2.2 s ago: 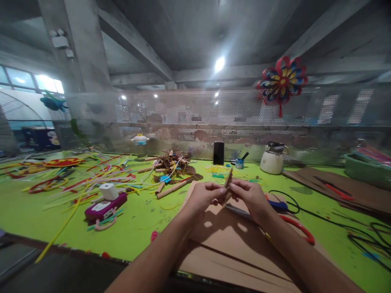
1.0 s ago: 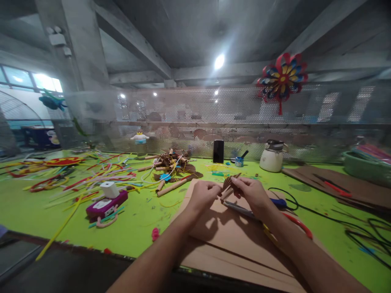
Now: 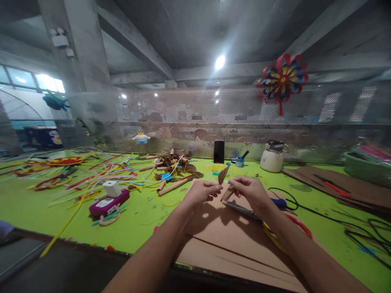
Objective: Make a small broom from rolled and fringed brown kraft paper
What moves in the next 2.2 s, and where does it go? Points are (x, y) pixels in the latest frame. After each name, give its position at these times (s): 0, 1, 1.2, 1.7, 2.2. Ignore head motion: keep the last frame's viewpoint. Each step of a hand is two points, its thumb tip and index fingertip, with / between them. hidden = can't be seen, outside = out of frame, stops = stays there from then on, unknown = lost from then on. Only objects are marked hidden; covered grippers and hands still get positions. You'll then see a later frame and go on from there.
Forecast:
bundle of short brown paper tubes: (227, 195) (229, 198) (229, 198) (230, 206) (229, 207)
small fringed brown paper piece: (223, 175) (217, 174) (216, 174) (212, 179) (190, 180)
left hand: (224, 189)/(223, 191) (225, 187)/(220, 191) (223, 186)/(217, 192) (208, 184)/(208, 186) (184, 187)/(188, 189)
right hand: (231, 182)/(230, 187) (231, 187)/(228, 177) (231, 188)/(228, 177) (228, 190)/(226, 189) (229, 191)/(226, 190)

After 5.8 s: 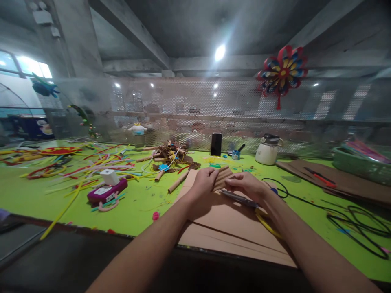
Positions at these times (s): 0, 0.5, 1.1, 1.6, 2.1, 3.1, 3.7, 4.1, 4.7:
bundle of short brown paper tubes: (222, 178) (224, 175) (224, 174) (224, 174) (225, 175) (225, 169) (221, 172) (218, 172) (225, 171)
left hand: (220, 171)/(218, 181) (221, 172)/(220, 181) (218, 170)/(215, 178) (222, 173)/(221, 179) (220, 174)/(222, 178) (229, 182)/(224, 184) (218, 173)/(215, 164) (214, 170)/(215, 167) (225, 175)/(225, 172)
right hand: (228, 182)/(227, 186) (233, 174)/(232, 176) (232, 173)/(238, 181) (232, 170)/(239, 179) (234, 168)/(237, 178) (223, 172)/(224, 182) (228, 175)/(227, 166) (225, 180)/(223, 172) (234, 172)/(232, 169)

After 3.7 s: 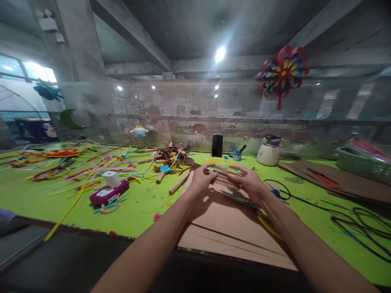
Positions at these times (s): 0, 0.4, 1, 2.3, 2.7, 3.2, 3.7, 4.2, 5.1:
bundle of short brown paper tubes: (222, 173) (219, 173) (226, 173) (226, 169) (228, 167) (228, 168) (227, 169) (228, 169) (230, 172)
left hand: (219, 174)/(217, 165) (215, 171)/(216, 169) (226, 177)/(226, 173) (224, 172)/(223, 174) (223, 173)/(221, 174) (223, 174)/(224, 171) (221, 173)/(224, 168) (221, 173)/(222, 168) (224, 177)/(227, 173)
right hand: (229, 176)/(228, 168) (226, 182)/(224, 173) (236, 174)/(233, 170) (235, 172)/(234, 170) (237, 171)/(236, 171) (239, 171)/(237, 168) (239, 172)/(236, 167) (239, 171)/(237, 168) (239, 173)/(237, 170)

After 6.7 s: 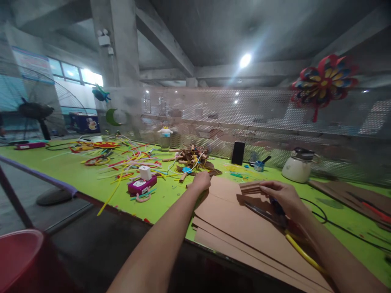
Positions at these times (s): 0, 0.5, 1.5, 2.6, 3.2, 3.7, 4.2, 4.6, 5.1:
bundle of short brown paper tubes: (251, 188) (250, 188) (245, 195) (248, 191) (246, 193) (245, 196) stops
small fringed brown paper piece: hidden hidden (219, 163) (234, 172) (219, 172) (210, 175) hidden hidden hidden
long-handled brown paper broom: (217, 181) (217, 181) (217, 181) (217, 181) (217, 181) (212, 178) (209, 176) (207, 174) (210, 179)
left hand: (207, 184)/(208, 182) (207, 182)/(207, 181) (217, 169)/(217, 173) (231, 182)/(228, 183) (216, 180)/(217, 181) (204, 182)/(207, 183) (206, 182)/(207, 177) (197, 178)/(196, 178) (208, 178)/(204, 181)
right hand: (260, 188)/(260, 187) (259, 187)/(260, 187) (254, 193)/(254, 193) (257, 190)/(255, 189) (256, 192)/(255, 191) (254, 194)/(253, 193) stops

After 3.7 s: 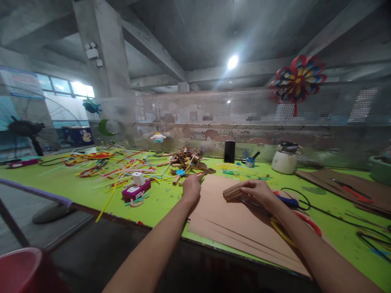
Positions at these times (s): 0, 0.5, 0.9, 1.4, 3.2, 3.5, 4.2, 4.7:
bundle of short brown paper tubes: (233, 192) (234, 192) (234, 191) (233, 192) (239, 183) stops
left hand: (196, 183)/(199, 184) (199, 182)/(200, 178) (190, 180)/(189, 180) (200, 178)/(196, 182) (240, 192)/(247, 188) unknown
right hand: (241, 189)/(241, 189) (241, 189)/(240, 188) (241, 189)/(241, 189) (240, 190)/(241, 190) (242, 182)/(243, 182) (243, 180)/(243, 180) (241, 184)/(240, 182) (243, 180)/(245, 184)

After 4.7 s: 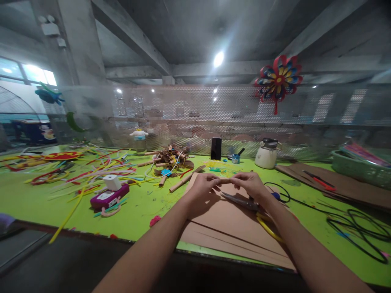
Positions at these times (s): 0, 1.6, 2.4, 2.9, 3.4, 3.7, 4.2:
left hand: (224, 182)/(224, 184) (229, 184)/(229, 189) (223, 179)/(225, 188) (219, 175)/(222, 183) (225, 181)/(221, 186) (221, 179)/(219, 182) (224, 182)/(224, 182)
right hand: (231, 180)/(232, 183) (232, 179)/(232, 172) (230, 184)/(227, 171) (231, 185)/(227, 172) (229, 183)/(227, 173) (226, 182)/(225, 183) (229, 183)/(227, 185)

